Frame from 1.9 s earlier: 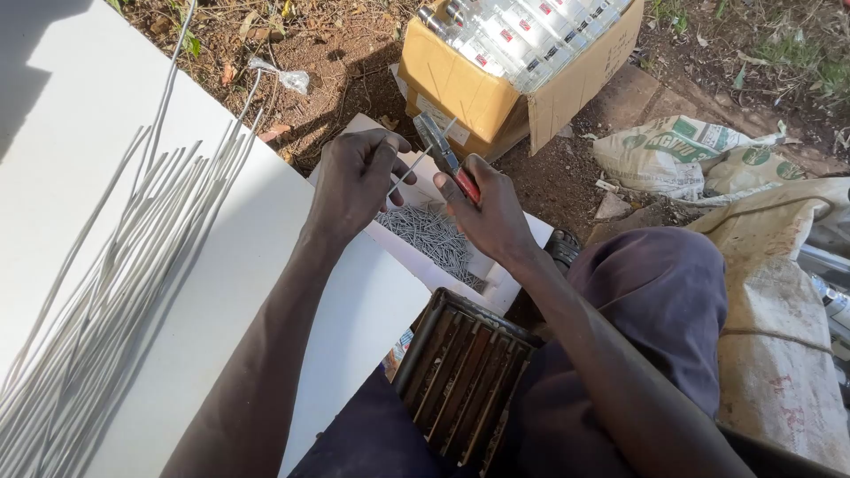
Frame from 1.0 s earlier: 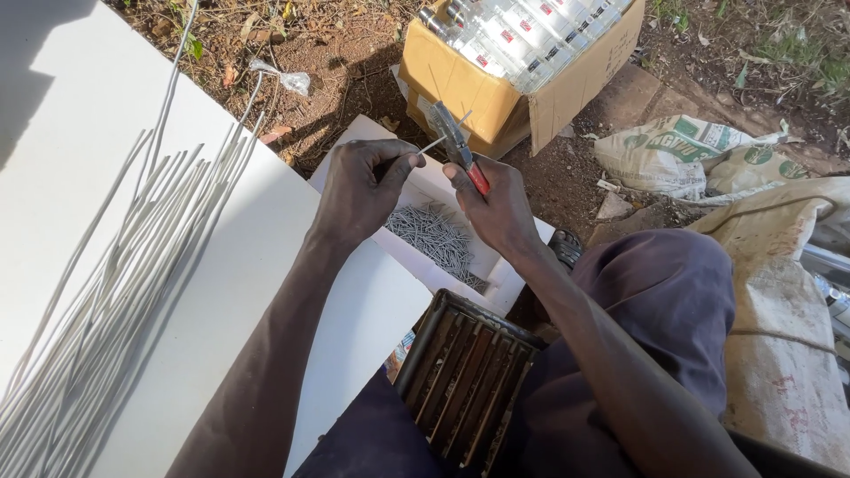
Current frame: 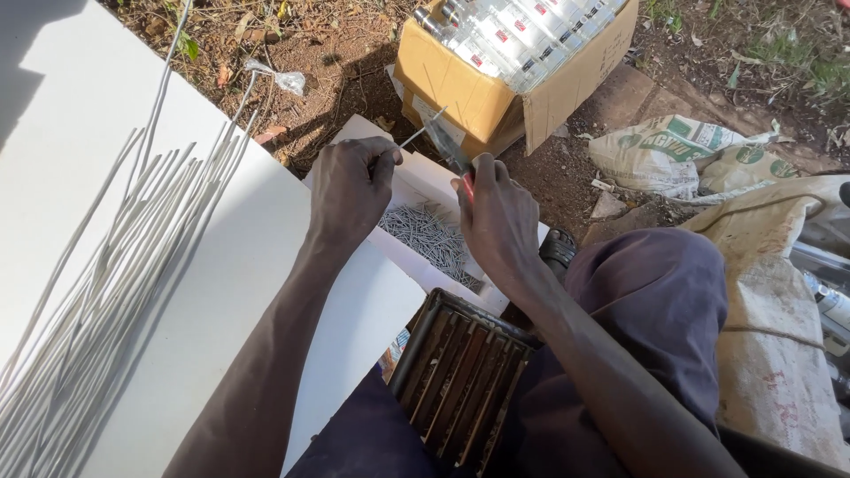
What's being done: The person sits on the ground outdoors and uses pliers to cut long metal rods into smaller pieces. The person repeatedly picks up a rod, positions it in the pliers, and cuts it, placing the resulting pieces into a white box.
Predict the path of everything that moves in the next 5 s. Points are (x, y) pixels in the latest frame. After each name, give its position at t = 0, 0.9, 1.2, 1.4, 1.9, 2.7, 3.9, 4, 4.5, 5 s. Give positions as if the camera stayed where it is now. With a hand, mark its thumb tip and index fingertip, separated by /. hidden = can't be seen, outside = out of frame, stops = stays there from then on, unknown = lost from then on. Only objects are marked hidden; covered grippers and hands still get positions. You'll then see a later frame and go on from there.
red-handled pliers: (460, 167) (445, 184) (441, 181) (439, 179) (441, 172) (456, 181) (455, 202) (453, 210) (462, 193) (431, 137)
short metal rod: (417, 133) (407, 142) (420, 155) (419, 157) (420, 153) (415, 137) hidden hidden hidden hidden
left hand: (390, 151)/(400, 161) (389, 160)/(404, 170) (402, 169)/(415, 191) (405, 169)/(416, 190) (410, 159)/(422, 177) (397, 148)/(415, 163) (386, 171)/(384, 196) (382, 172)/(381, 197) (389, 176)/(382, 181) (373, 135)/(355, 106)
right hand: (454, 185)/(474, 174) (441, 194)/(440, 182) (434, 193)/(436, 181) (432, 189)/(434, 175) (423, 183)/(441, 198) (451, 187)/(436, 191) (448, 218)/(452, 203) (447, 218)/(445, 219) (455, 193)/(449, 203) (423, 139)/(418, 151)

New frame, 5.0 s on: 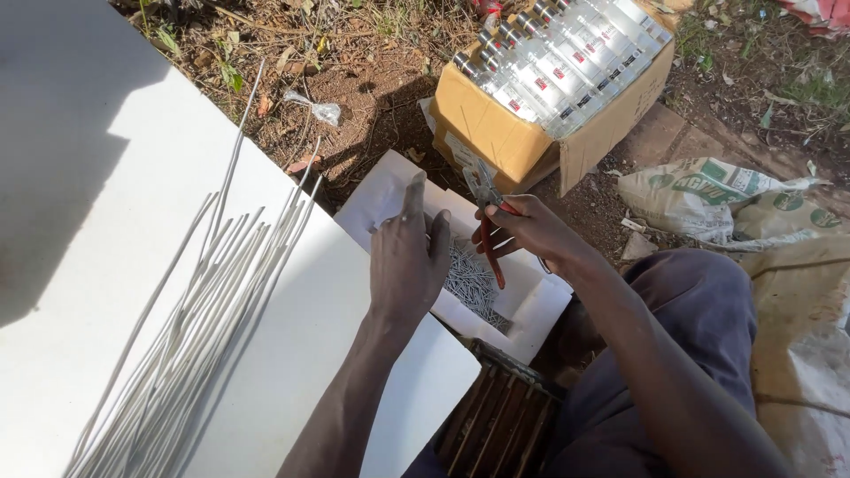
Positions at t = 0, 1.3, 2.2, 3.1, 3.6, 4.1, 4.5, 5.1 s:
red-handled pliers: (489, 207) (519, 260) (512, 276) (548, 246) (546, 246) (528, 230) (521, 212) (533, 222)
long metal rod: (191, 281) (191, 281) (153, 373) (225, 362) (287, 335) (317, 338) (319, 344) (331, 327)
left hand: (443, 216)/(427, 184) (428, 209)/(438, 199) (207, 230)/(209, 236) (353, 258)/(357, 262) (441, 240)/(434, 209) (450, 234)/(453, 234) (454, 239)/(456, 238) (464, 245)/(464, 255)
right hand: (482, 211)/(474, 217) (517, 268)/(524, 281) (523, 289)/(523, 296) (544, 250)/(542, 265) (548, 254)/(528, 260) (527, 234)/(519, 248) (516, 223)/(511, 231) (527, 230)/(519, 236)

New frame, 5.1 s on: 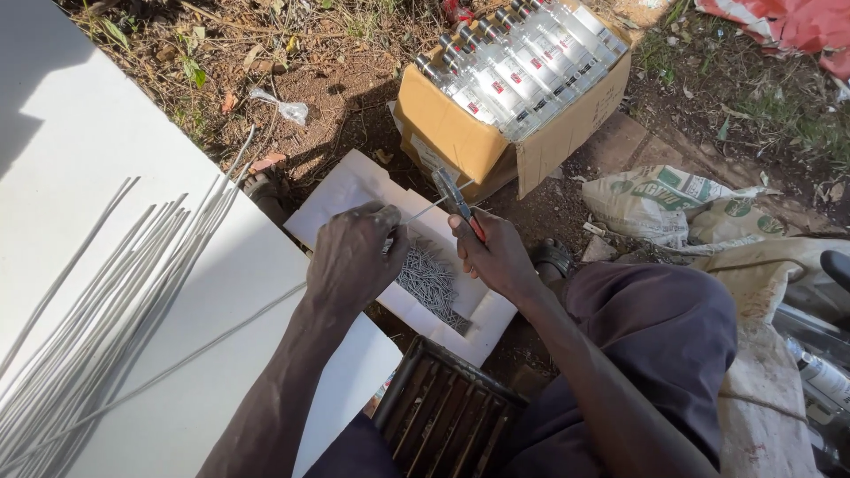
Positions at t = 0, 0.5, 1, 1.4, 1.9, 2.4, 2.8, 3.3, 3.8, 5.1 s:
red-handled pliers: (465, 212) (459, 217) (474, 219) (467, 221) (445, 239) (440, 248) (428, 225) (421, 215) (422, 213) (429, 243)
long metal rod: (250, 320) (247, 317) (248, 320) (251, 316) (233, 299) (238, 315) (242, 317) (236, 328) (233, 331) (235, 324)
left hand: (393, 235)/(393, 245) (391, 234)/(390, 244) (389, 222)/(387, 236) (380, 229)/(384, 238) (370, 220)/(374, 219) (369, 225)/(373, 226) (380, 226)/(381, 241) (378, 222)/(382, 233) (375, 220)/(382, 232) (376, 210)/(384, 217)
right hand: (457, 219)/(454, 227) (455, 218)/(440, 229) (470, 217)/(456, 243) (467, 232)/(475, 217) (449, 234)/(427, 252) (428, 252)/(432, 241) (420, 225)/(409, 233) (415, 225)/(411, 196) (414, 216)/(408, 213) (435, 236)/(422, 270)

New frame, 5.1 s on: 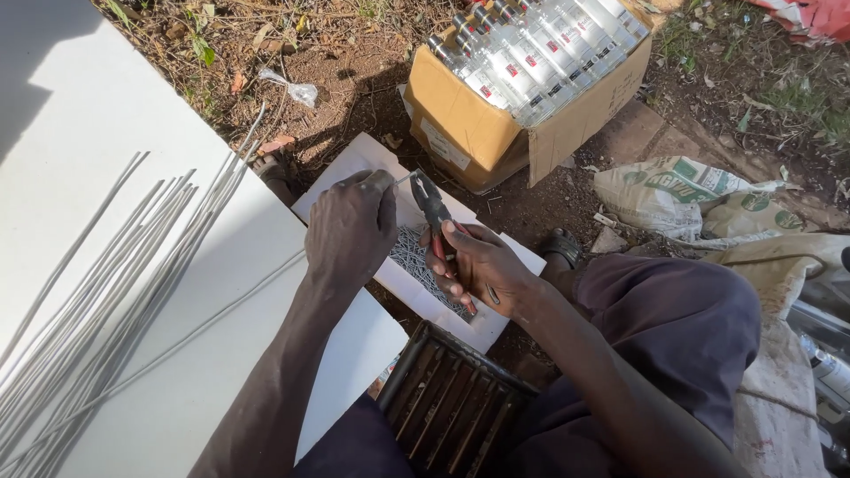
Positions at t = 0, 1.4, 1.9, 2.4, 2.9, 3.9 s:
red-handled pliers: (438, 226) (443, 239) (464, 214) (433, 213) (417, 200) (434, 208)
long metal rod: (242, 301) (231, 287) (232, 288) (233, 292) (232, 301) (227, 297)
left hand: (385, 192)/(393, 199) (371, 203)/(382, 192) (371, 196)/(379, 193) (376, 195)/(378, 199) (381, 192)/(386, 203) (373, 189)/(381, 199)
right hand: (445, 220)/(431, 254) (443, 234)/(428, 250) (461, 217)/(451, 217) (430, 225)/(429, 232) (410, 210)/(413, 225) (431, 218)/(429, 211)

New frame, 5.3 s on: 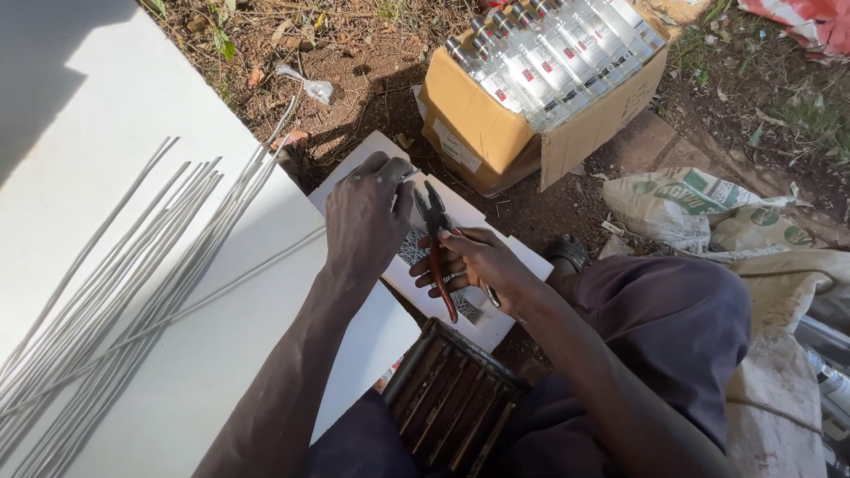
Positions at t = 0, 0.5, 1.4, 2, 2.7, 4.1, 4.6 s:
red-handled pliers: (440, 234) (447, 223) (440, 204) (430, 190) (451, 211) (438, 226) (445, 220)
long metal rod: (244, 276) (247, 280) (256, 286) (248, 299) (250, 280) (241, 272) (247, 279)
left hand: (404, 187)/(411, 176) (388, 188)/(401, 182) (408, 189)/(408, 206) (402, 187)/(407, 191) (403, 180)/(404, 189) (386, 193)/(391, 189) (392, 198)/(397, 193)
right hand: (438, 234)/(415, 245) (433, 220)/(424, 243) (437, 213)/(429, 205) (422, 201)/(419, 216) (446, 215)/(437, 238) (442, 222)/(412, 243) (440, 230)/(439, 216)

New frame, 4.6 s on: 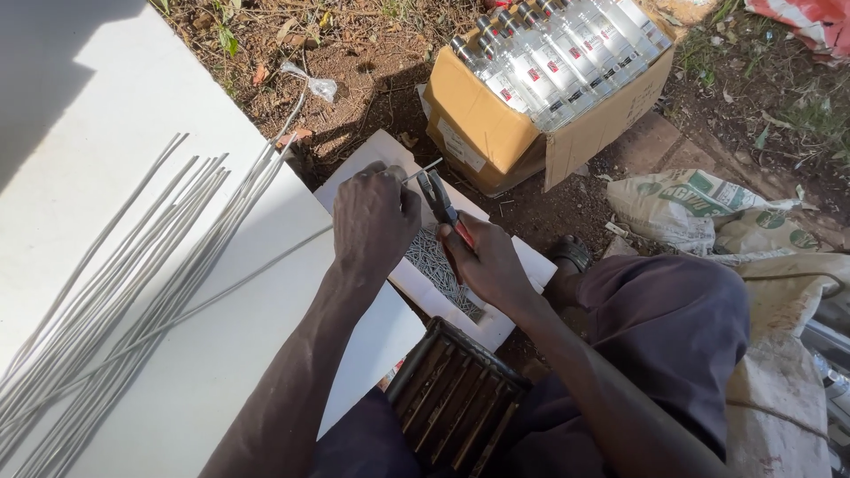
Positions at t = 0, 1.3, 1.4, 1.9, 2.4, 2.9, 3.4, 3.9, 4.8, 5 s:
red-handled pliers: (450, 219) (437, 199) (437, 203) (450, 214) (457, 214) (457, 207) (447, 218) (443, 216) (455, 208) (453, 214)
left hand: (398, 196)/(403, 192) (406, 194)/(406, 137) (410, 194)/(409, 135) (405, 195)/(405, 145) (402, 187)/(401, 146) (400, 184)/(404, 153) (400, 183)/(406, 184) (389, 175)/(403, 181) (394, 192)/(397, 183) (394, 189)/(405, 181)
right hand: (446, 228)/(444, 215) (422, 211)/(417, 225) (423, 208)/(408, 217) (449, 228)/(445, 243) (458, 222)/(458, 258) (451, 223)/(465, 239) (446, 231)/(448, 264) (455, 215)/(458, 255) (444, 215)/(438, 251) (450, 224)/(447, 246)

